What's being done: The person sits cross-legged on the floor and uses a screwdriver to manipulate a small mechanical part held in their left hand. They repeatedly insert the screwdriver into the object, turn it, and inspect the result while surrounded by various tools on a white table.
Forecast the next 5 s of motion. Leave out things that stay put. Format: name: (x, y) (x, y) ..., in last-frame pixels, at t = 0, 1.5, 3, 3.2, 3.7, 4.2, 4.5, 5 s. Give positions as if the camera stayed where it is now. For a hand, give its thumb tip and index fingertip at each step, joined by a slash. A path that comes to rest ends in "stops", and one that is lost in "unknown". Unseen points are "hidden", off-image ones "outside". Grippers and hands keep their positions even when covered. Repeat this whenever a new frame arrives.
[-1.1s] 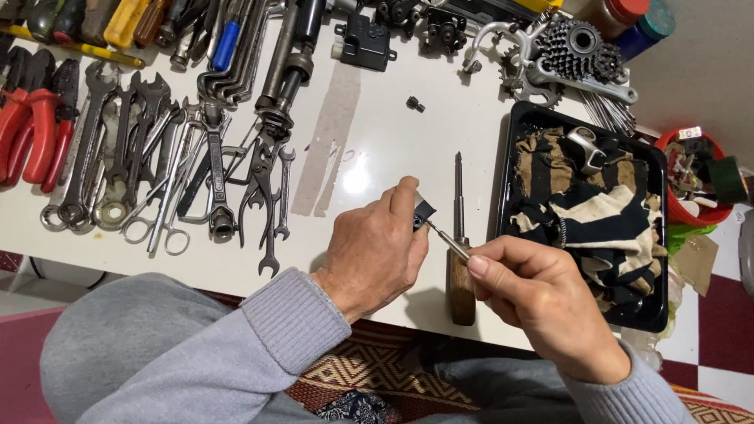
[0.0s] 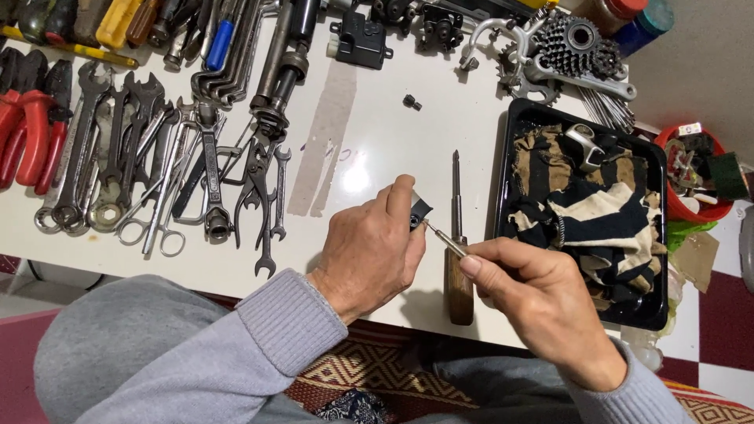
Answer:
black and silver bicycle shifter part: (417, 213) (421, 211) (420, 203) (417, 212) (442, 229) (451, 226) (450, 226) (460, 222)
small screwdriver with translucent handle: (454, 245) (457, 246) (457, 239) (497, 231) (486, 237) (500, 232) stops
left hand: (426, 226)/(411, 180) (426, 224)/(415, 178) (427, 216)/(414, 169) (428, 209)/(417, 183) (443, 220)/(440, 188) (446, 226)/(452, 192) (442, 218)/(449, 195) (461, 248)/(457, 189)
right hand: (466, 265)/(459, 273) (469, 265)/(467, 262) (476, 252)/(471, 263) (476, 254)/(471, 239) (451, 255)/(466, 270) (470, 251)/(474, 265) stops

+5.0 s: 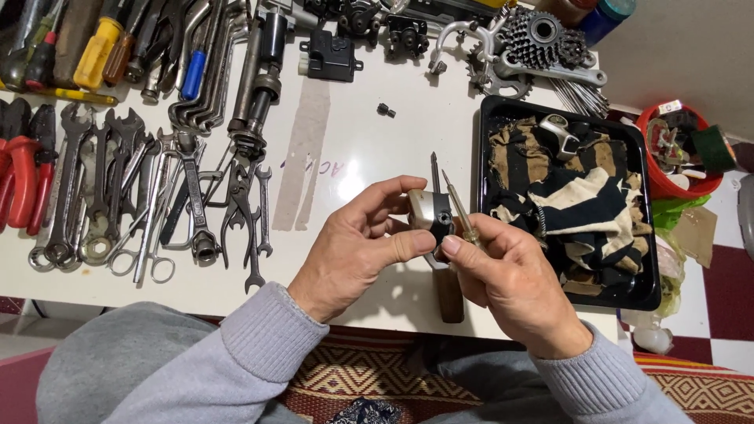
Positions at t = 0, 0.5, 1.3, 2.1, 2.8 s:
black and silver bicycle shifter part: (430, 217) (426, 220) (429, 226) (428, 216) (346, 194)
small screwdriver with translucent handle: (465, 221) (464, 222) (464, 220) (469, 214) (386, 220)
left hand: (431, 242)/(424, 185) (418, 221)/(422, 186) (424, 225)/(419, 191) (436, 244)/(427, 182) (347, 169)/(340, 160)
right hand: (445, 240)/(450, 256) (448, 238)/(450, 251) (442, 231)/(441, 244) (443, 233)/(442, 222) (391, 230)/(389, 217)

